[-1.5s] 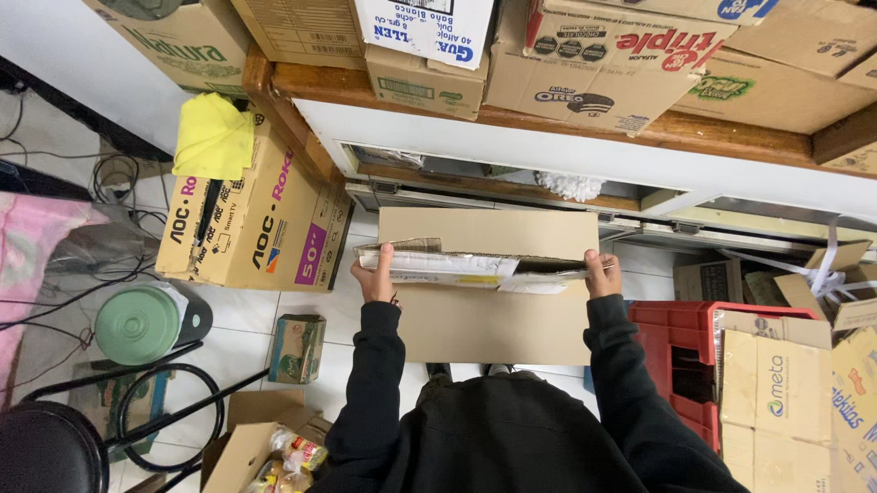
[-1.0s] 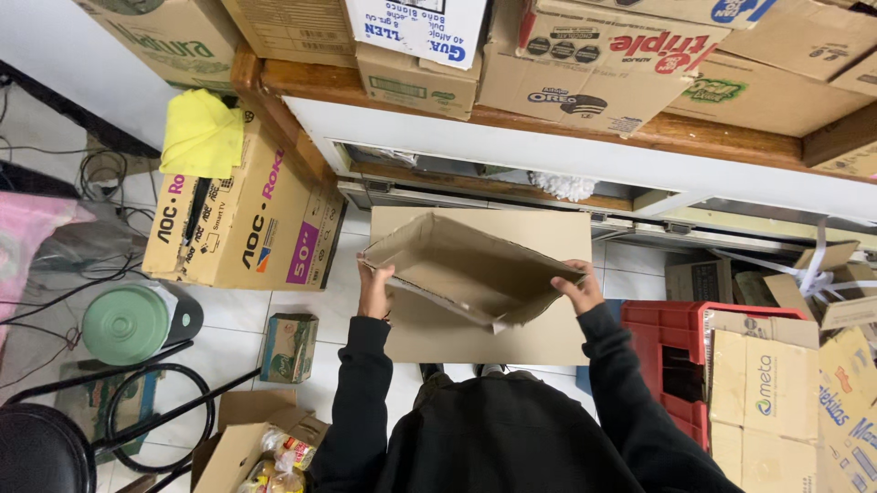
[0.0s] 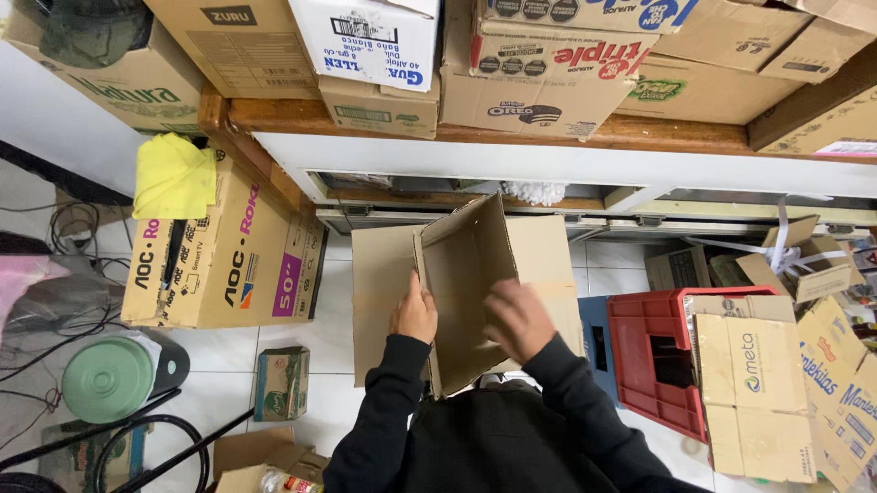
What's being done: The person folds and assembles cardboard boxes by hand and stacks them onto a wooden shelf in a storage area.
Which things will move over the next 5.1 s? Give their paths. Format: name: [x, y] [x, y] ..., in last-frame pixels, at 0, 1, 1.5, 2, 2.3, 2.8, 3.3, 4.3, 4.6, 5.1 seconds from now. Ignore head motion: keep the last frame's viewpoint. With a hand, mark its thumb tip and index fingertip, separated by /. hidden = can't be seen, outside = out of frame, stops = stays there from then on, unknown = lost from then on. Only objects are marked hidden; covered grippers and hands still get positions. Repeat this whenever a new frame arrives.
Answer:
left hand: [424, 292]/[413, 272] [466, 335]/[430, 293] [479, 319]/[440, 278] [477, 264]/[475, 241] [480, 243]/[478, 233] [478, 243]/[476, 229] [463, 297]/[461, 267] [458, 332]/[438, 274] [454, 332]/[432, 280] [451, 328]/[427, 305]
right hand: [492, 325]/[492, 293] [470, 255]/[494, 199] [475, 292]/[472, 268] [490, 311]/[492, 269] [496, 318]/[487, 284] [482, 330]/[475, 314] [476, 335]/[462, 309] [465, 351]/[473, 339] [465, 345]/[467, 332] [478, 312]/[483, 293]

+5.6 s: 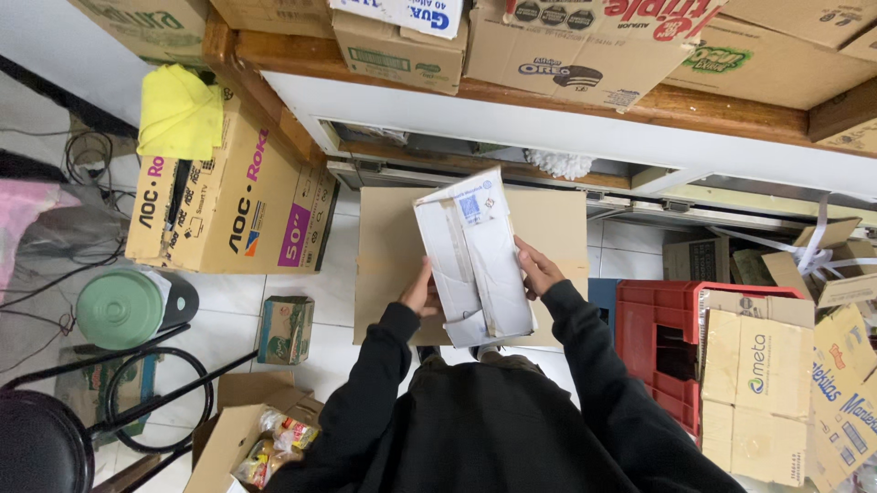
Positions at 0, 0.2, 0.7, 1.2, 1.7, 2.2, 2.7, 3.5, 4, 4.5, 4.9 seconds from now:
white Escolar cardboard box: [476, 259] [470, 216] [480, 249] [473, 250] [475, 252] [478, 253] [473, 260] [490, 285] [484, 281] [485, 260] [482, 259]
left hand: [430, 250]/[434, 270] [407, 251]/[422, 254] [446, 263]/[437, 247] [440, 301]/[459, 288] [449, 324]/[429, 279] [429, 295]/[417, 273] [425, 274]/[396, 222] [410, 259]/[403, 206] [424, 300]/[417, 277] [423, 276]/[413, 227] [452, 271]/[448, 232]
right hand: [520, 248]/[517, 235] [537, 255]/[528, 237] [513, 253]/[516, 245] [467, 248]/[520, 205] [514, 218]/[544, 181] [534, 214]/[551, 173] [541, 227]/[561, 219] [567, 304]/[573, 302] [558, 292]/[564, 290] [547, 265]/[570, 220] [514, 286]/[511, 246]

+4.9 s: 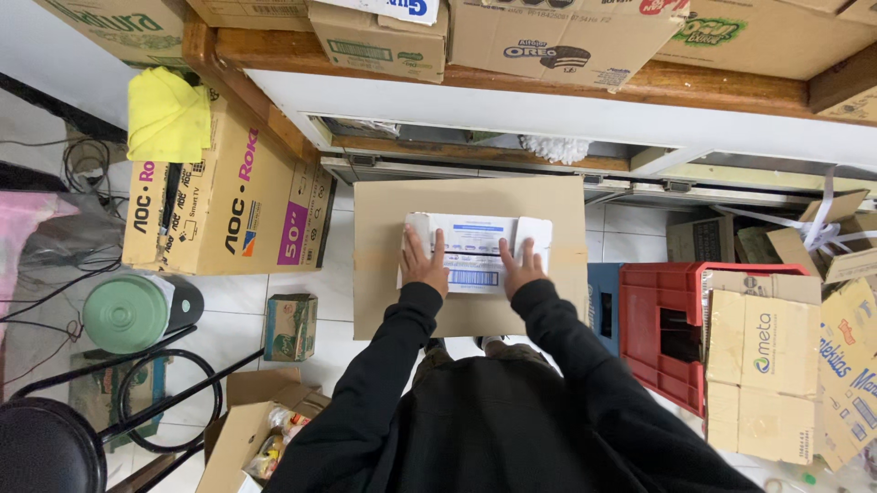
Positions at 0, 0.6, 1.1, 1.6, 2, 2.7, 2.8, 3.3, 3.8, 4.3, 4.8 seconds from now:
white Escolar cardboard box: [476, 253] [485, 253] [482, 254] [482, 252] [487, 249] [486, 248] [486, 248] [484, 250] [484, 249] [504, 226] [502, 214]
left hand: [445, 267]/[440, 228] [435, 268]/[424, 227] [487, 257]/[484, 215] [490, 214]/[479, 219] [466, 253]/[459, 217] [451, 254]/[458, 241] [445, 256]/[454, 242] [450, 234]/[451, 219] [450, 256]/[418, 224] [412, 228]/[417, 219] [387, 198]/[408, 178]
right hand: [510, 279]/[505, 239] [504, 287]/[537, 245] [521, 292]/[536, 253] [511, 301]/[511, 273] [491, 284]/[516, 247] [477, 279]/[485, 249] [479, 279]/[481, 249] [475, 296]/[492, 292] [531, 256]/[544, 240] [594, 241]/[582, 228] [598, 229]/[561, 221]

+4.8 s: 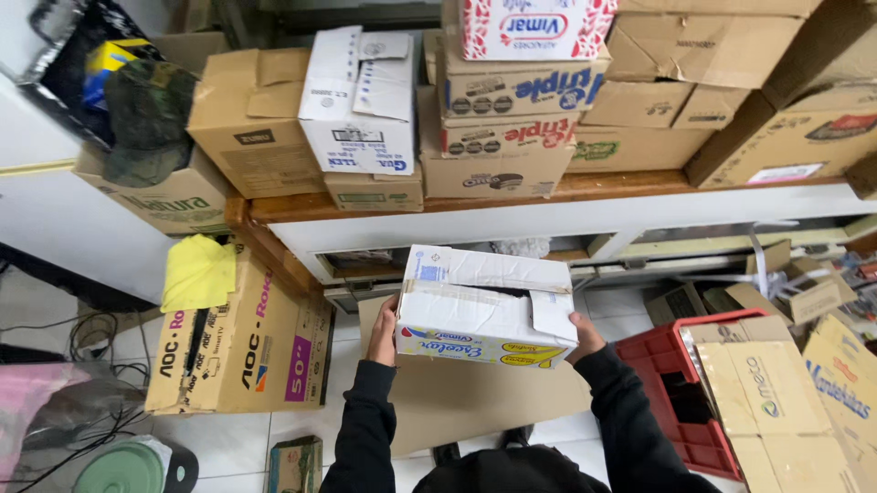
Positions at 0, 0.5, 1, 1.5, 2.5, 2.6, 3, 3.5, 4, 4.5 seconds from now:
white Escolar cardboard box: [486, 307] [430, 289] [340, 231] [362, 71] [388, 51] [378, 57] [387, 60] [387, 50] [391, 45] [372, 45]
left hand: [388, 305]/[403, 289] [331, 314]/[343, 303] [253, 341]/[280, 279] [351, 149]/[299, 173] [402, 164]/[356, 163] [382, 168]/[336, 158] [380, 145]/[342, 125] [376, 118]/[339, 110] [374, 113]/[341, 108] [376, 181]/[344, 175]
right hand: [571, 307]/[539, 308] [527, 285]/[500, 279] [454, 148]/[422, 153] [401, 119]/[414, 119] [422, 86]/[448, 80] [409, 116]/[450, 91] [401, 135]/[433, 91] [410, 88]/[434, 83] [424, 92]/[435, 86] [427, 184]/[438, 170]

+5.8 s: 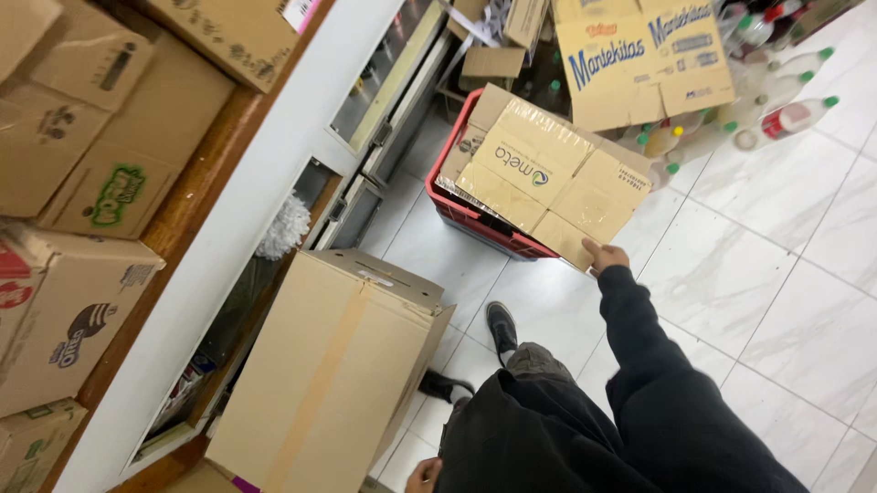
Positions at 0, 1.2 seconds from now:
flattened brown meta cardboard box: [552, 182] [549, 232]
left hand: [440, 450]/[440, 452] [382, 404]/[381, 394]
right hand: [582, 238]/[604, 247] [628, 274]/[628, 247]

